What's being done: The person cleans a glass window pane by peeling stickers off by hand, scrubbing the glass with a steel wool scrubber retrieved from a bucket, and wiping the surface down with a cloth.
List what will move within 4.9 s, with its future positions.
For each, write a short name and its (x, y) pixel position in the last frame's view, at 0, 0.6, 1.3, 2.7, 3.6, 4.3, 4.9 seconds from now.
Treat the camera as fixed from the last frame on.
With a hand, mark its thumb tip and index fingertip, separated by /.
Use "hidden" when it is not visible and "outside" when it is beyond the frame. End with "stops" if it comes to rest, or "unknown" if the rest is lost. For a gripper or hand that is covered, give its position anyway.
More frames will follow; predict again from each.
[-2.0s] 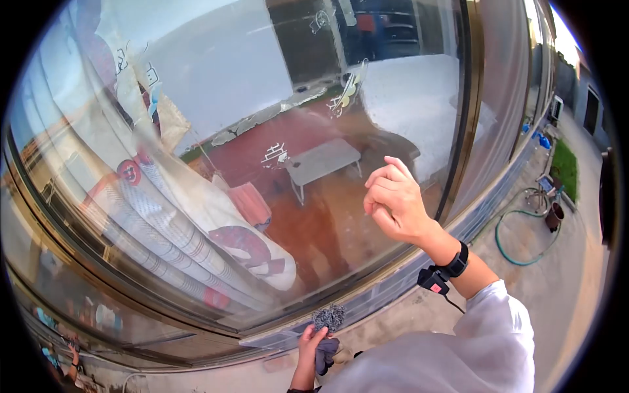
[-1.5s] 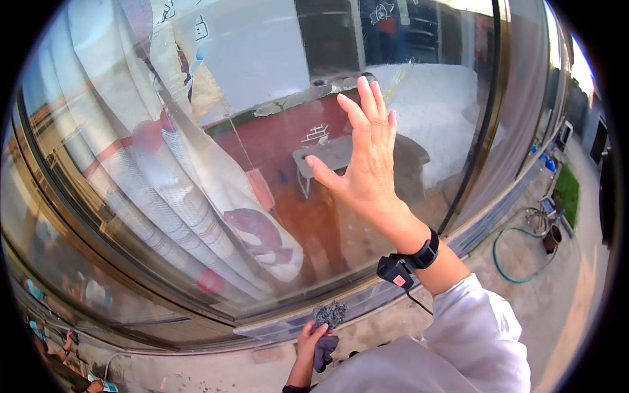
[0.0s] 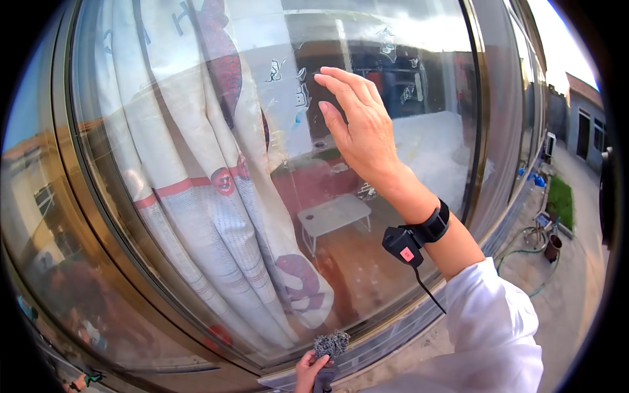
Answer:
steel wool scrubber: (331, 344) (323, 337) (323, 339) (316, 349) (321, 349) (333, 351) (334, 354)
gray cloth with black strap: (324, 378) (316, 376) (316, 379) (313, 387) (316, 386) hidden hidden
white and blue sticker: (302, 99) (302, 99) (298, 107) (321, 164) hidden hidden hidden
left hand: (323, 358)/(321, 353) (317, 351)/(315, 344) (316, 354)/(314, 346) (310, 363)/(308, 355) (314, 363)/(311, 355) (333, 363)/(321, 355) (334, 365)/(321, 357)
right hand: (324, 109)/(322, 79) (319, 108)/(323, 97) (306, 104)/(315, 101) (320, 140)/(315, 131) (305, 72)/(309, 34) (302, 70)/(283, 58) (305, 67)/(283, 56)

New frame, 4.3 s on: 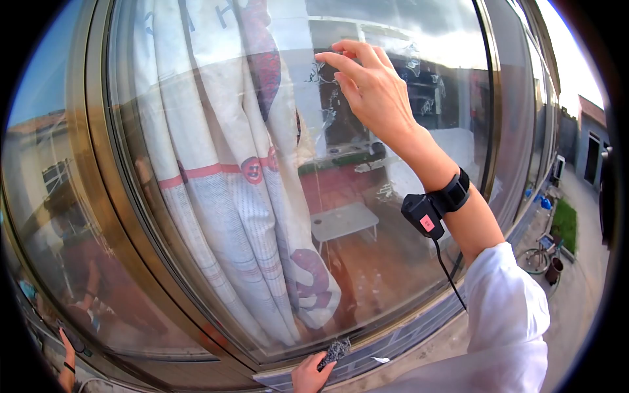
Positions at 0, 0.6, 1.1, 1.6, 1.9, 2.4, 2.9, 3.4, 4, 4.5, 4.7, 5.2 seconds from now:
right hand: (342, 74)/(326, 60) (345, 72)/(327, 59) (334, 67)/(324, 56) (322, 56)/(329, 52) (329, 66)/(336, 65) (328, 95)/(331, 87) (368, 242)/(371, 234) (358, 108)/(348, 75) (359, 107)/(345, 82) (288, 150)/(302, 132) (291, 143)/(300, 128) (283, 150)/(290, 143)

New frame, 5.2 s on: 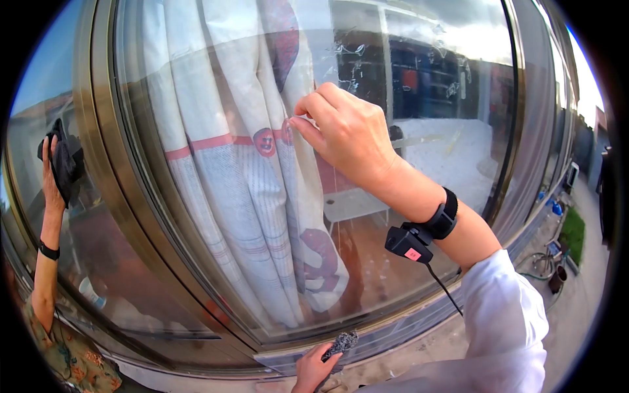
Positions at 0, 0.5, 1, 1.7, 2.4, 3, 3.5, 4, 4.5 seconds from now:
right hand: (300, 122)/(308, 115) (313, 112)/(320, 111) (302, 116)/(303, 111) (302, 116)/(306, 112) (298, 121)/(305, 114) (304, 121)/(313, 111) (301, 123)/(308, 113) (301, 117)/(309, 113) (303, 117)/(310, 112)

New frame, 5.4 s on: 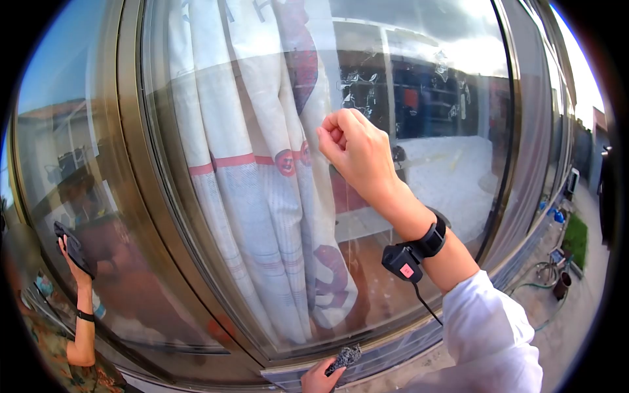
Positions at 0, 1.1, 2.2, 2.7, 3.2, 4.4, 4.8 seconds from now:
right hand: (322, 134)/(334, 130) (315, 131)/(328, 122) (357, 183)/(361, 176) (322, 123)/(332, 116) (322, 122)/(332, 118) (327, 99)/(335, 100) (392, 163)/(407, 166)

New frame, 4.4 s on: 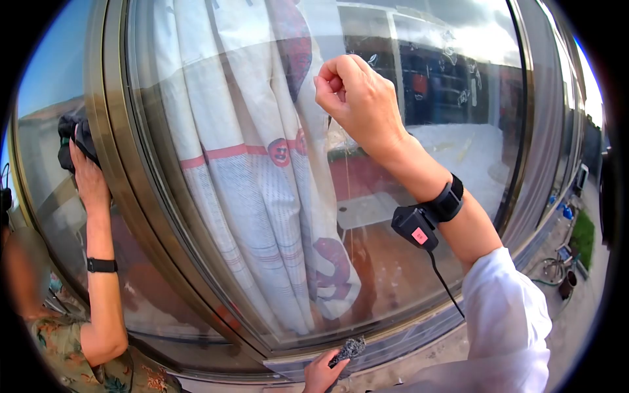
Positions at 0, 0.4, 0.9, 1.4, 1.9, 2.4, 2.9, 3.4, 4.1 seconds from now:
steel wool scrubber: (352, 348) (353, 349) (397, 341) (483, 296) (504, 265) (496, 268) (502, 292) (537, 260) (568, 242)
gray cloth with black strap: (343, 375) (342, 375) (384, 367) (474, 315) (501, 292) (491, 313) (500, 312) (537, 275) (566, 242)
left hand: (350, 361)/(339, 352) (351, 361)/(340, 351) (394, 351)/(385, 342) (478, 301)/(476, 290) (503, 272)/(496, 270) (496, 277)/(492, 276) (501, 293)/(497, 293) (537, 260)/(533, 260) (567, 240)/(567, 238)
right hand: (319, 82)/(327, 83) (393, 151)/(409, 155) (470, 267)/(471, 262) (489, 292)/(487, 284) (512, 290)/(505, 288) (495, 308)/(488, 315) (502, 316)/(498, 312) (543, 276)/(539, 277) (572, 243)/(567, 243)

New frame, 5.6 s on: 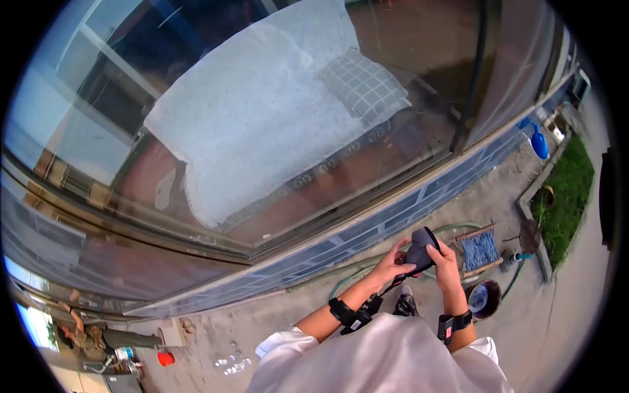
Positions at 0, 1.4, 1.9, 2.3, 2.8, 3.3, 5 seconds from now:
gray cloth with black strap: (421, 251) (156, 247) (139, 237) (124, 227) (105, 214) hidden hidden
left hand: (415, 265)/(410, 238) (231, 334)/(226, 325) unknown
right hand: (428, 248)/(422, 239) (160, 234)/(150, 242) unknown

